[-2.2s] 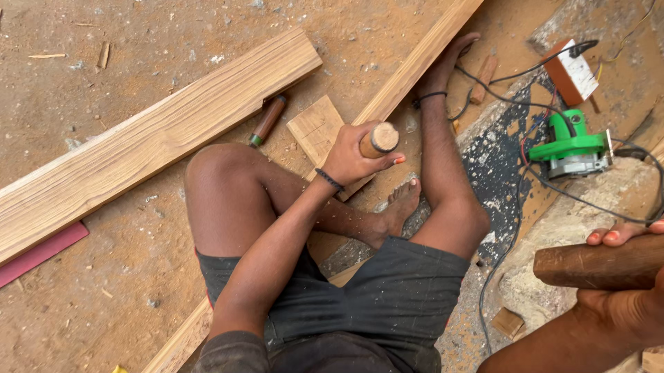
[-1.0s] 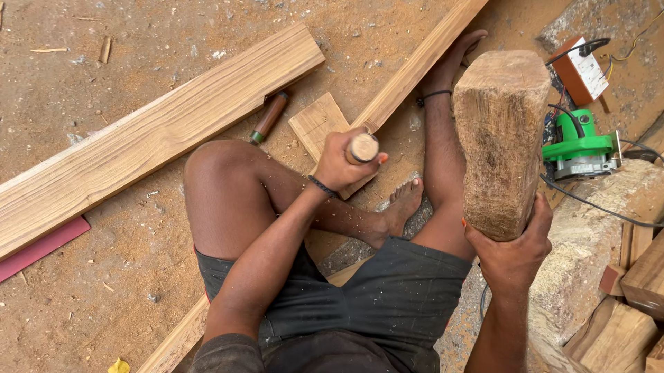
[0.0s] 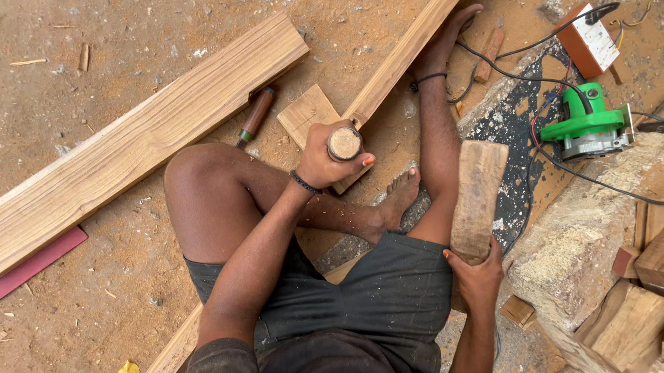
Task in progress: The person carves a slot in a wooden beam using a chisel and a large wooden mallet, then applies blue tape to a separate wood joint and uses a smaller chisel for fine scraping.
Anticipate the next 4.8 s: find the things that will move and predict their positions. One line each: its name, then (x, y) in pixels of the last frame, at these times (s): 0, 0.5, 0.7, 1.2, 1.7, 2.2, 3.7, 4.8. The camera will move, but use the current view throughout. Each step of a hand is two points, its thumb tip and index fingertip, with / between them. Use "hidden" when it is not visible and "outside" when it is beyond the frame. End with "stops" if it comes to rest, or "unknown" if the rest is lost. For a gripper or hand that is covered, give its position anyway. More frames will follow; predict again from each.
wide chisel with wooden handle and blue neck: (344, 143) (365, 126) (379, 114) (350, 134) (354, 132) (363, 124) (386, 138) (384, 129)
large wooden mallet: (477, 202) (462, 199) (461, 200) (459, 203) (457, 201) (459, 200) (635, 145) (644, 118)
left hand: (371, 161)/(352, 155) (392, 144)/(378, 133) (398, 137)/(387, 127) (375, 147)/(359, 144) (382, 148)/(366, 140) (388, 140)/(375, 134) (404, 160)/(392, 146) (400, 164)/(397, 149)
right hand: (446, 256)/(488, 238) (442, 255)/(488, 232) (441, 254)/(486, 231) (440, 255)/(487, 233) (441, 254)/(486, 231) (440, 256)/(486, 231) (503, 226)/(592, 172) (495, 219)/(600, 188)

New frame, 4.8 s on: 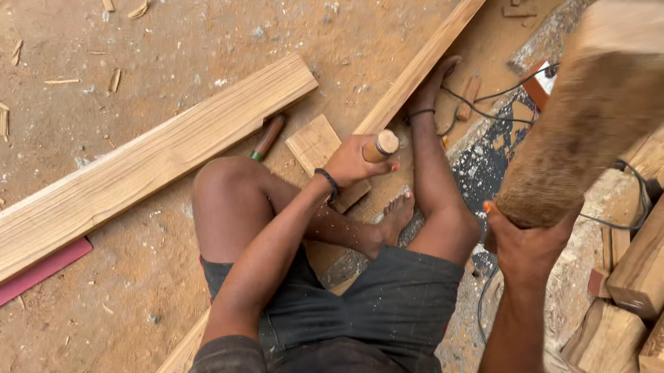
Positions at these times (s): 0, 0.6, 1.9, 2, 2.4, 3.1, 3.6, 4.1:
wide chisel with wooden handle and blue neck: (381, 146) (387, 167) (387, 171) (388, 174) (386, 171) (383, 177) (368, 185) hidden
large wooden mallet: (581, 124) (631, 232) (613, 142) (634, 218) (458, 171) (436, 158) (426, 192) (412, 183)
left hand: (396, 175)/(392, 164) (401, 185)/(394, 174) (395, 192)/(392, 177) (394, 193)/(391, 179) (391, 195)/(392, 176) (397, 192)/(394, 176) (390, 194)/(386, 172) (377, 188)/(374, 158)
right hand: (481, 214)/(559, 181) (453, 187)/(494, 145) (477, 215)/(552, 159) (464, 216)/(524, 162) (475, 234)/(529, 183) (465, 228)/(527, 173) (457, 243)/(498, 193) (429, 243)/(462, 189)

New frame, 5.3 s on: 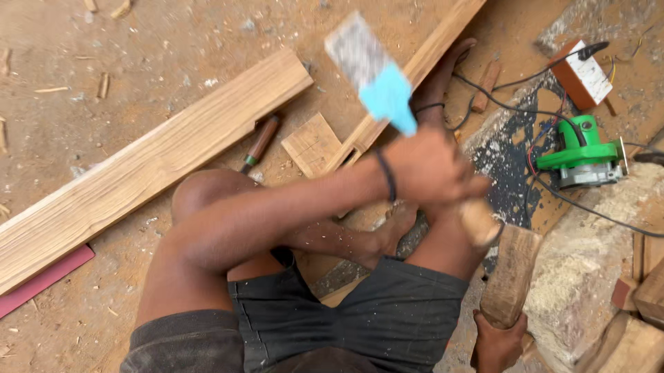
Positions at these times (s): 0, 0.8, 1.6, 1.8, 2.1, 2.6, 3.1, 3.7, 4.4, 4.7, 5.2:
wide chisel with wooden handle and blue neck: (420, 140) (317, 79) (329, 128) (331, 129) (343, 138) (339, 140) (342, 157) (392, 161) (352, 169) (363, 173) (375, 140)
large wooden mallet: (509, 277) (407, 243) stops
small wood sliver: hidden (333, 135) (345, 189) (359, 195) (365, 164) (375, 114) (385, 67) stops
left hand: (473, 187)/(476, 179) (344, 92)/(329, 89) (339, 133)/(328, 122) (344, 133)/(331, 122) (354, 144)/(343, 129) (363, 141)/(349, 138) (370, 171)/(355, 162) (404, 175)/(398, 162) (370, 163)/(356, 158) (373, 164)/(362, 157) (387, 146)/(380, 133)
right hand: (479, 315)/(529, 316) (490, 175)/(497, 165) (347, 204)/(359, 187) (360, 198)/(365, 193) (343, 197)/(354, 187) (446, 135)/(472, 111) (356, 182)/(354, 173) (373, 198)/(371, 191) (361, 182)/(366, 182) (361, 187)/(364, 182) (369, 173)/(366, 165)

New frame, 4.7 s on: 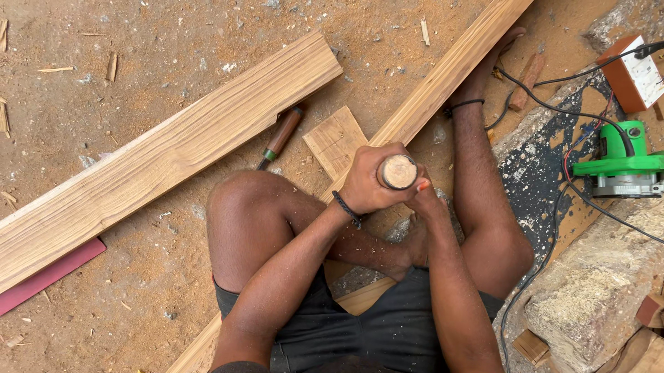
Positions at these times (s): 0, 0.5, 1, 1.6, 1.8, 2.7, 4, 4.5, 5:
wide chisel with wooden handle and blue neck: (397, 173) (416, 138) (414, 170) (424, 178) (431, 183) (465, 206) (415, 157) (430, 168) (445, 188)
left hand: (423, 183)/(408, 169) (444, 165)/(432, 142) (443, 190)/(422, 175) (436, 200)/(437, 176) (445, 200)/(440, 167) (481, 222)/(480, 194) (445, 175)/(424, 160) (450, 182)/(439, 168) (450, 204)/(446, 184)
right hand: (387, 179)/(391, 173) (398, 165)/(395, 155) (592, 147)/(527, 111) (433, 175)/(417, 150) (355, 169)/(401, 183) (477, 207)/(451, 189) (403, 180)/(403, 164) (569, 104)/(519, 75) (477, 162)/(450, 145)

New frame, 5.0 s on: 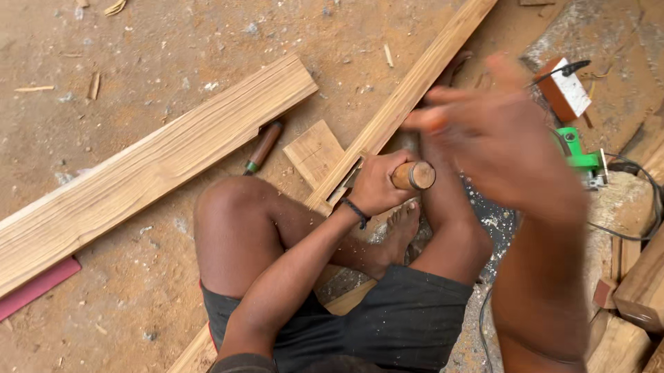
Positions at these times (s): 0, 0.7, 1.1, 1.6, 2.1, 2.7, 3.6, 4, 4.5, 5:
wide chisel with wooden handle and blue neck: (412, 176) (414, 182) (400, 187) (383, 138) (374, 142) (369, 135) hidden hidden (414, 164) (417, 166)
left hand: (418, 190)/(412, 173) (422, 201)/(415, 174) (411, 186)/(404, 167) (410, 146)/(394, 138) (400, 150)/(386, 146) (399, 147)/(384, 142) (422, 158)/(412, 136) (421, 168)/(412, 143) (423, 176)/(416, 159) (423, 180)/(420, 159)
right hand: (424, 123)/(407, 122) (436, 129)/(412, 118) (399, 155)/(398, 151) (421, 176)/(422, 158) (432, 192)/(434, 178) (438, 190)/(441, 179) (346, 102)/(405, 131) (370, 117)/(413, 139) (426, 110)/(414, 120) (441, 86)/(435, 104)

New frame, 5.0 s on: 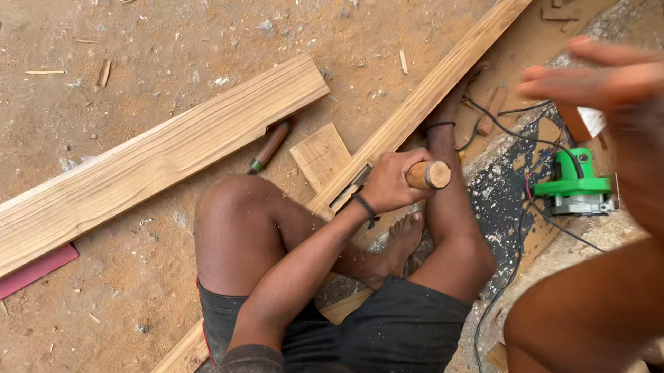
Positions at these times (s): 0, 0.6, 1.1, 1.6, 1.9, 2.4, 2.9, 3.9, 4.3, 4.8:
wide chisel with wooden handle and blue neck: (425, 175) (439, 180) (407, 187) (406, 151) (410, 148) (403, 151) (424, 159) (431, 168) (423, 154) (422, 168)
large wooden mallet: hidden hidden hidden hidden hidden hidden hidden (510, 166) (654, 189) (650, 180)
left hand: (430, 190)/(429, 168) (441, 199)/(439, 179) (439, 214)/(440, 195) (420, 173)/(417, 156) (430, 161)/(417, 148) (424, 158)/(411, 147) (437, 172)/(430, 155) (441, 187)/(432, 167) (434, 177)/(428, 160) (426, 182)/(419, 164)
right hand: (465, 100)/(454, 117) (465, 145)/(457, 132) (428, 203)/(421, 187) (490, 168)/(495, 144) (456, 48)/(469, 38) (451, 34)/(484, 31) (447, 112)/(477, 109) (519, 259)/(588, 209) (538, 235)/(583, 213) (505, 246)/(585, 215)

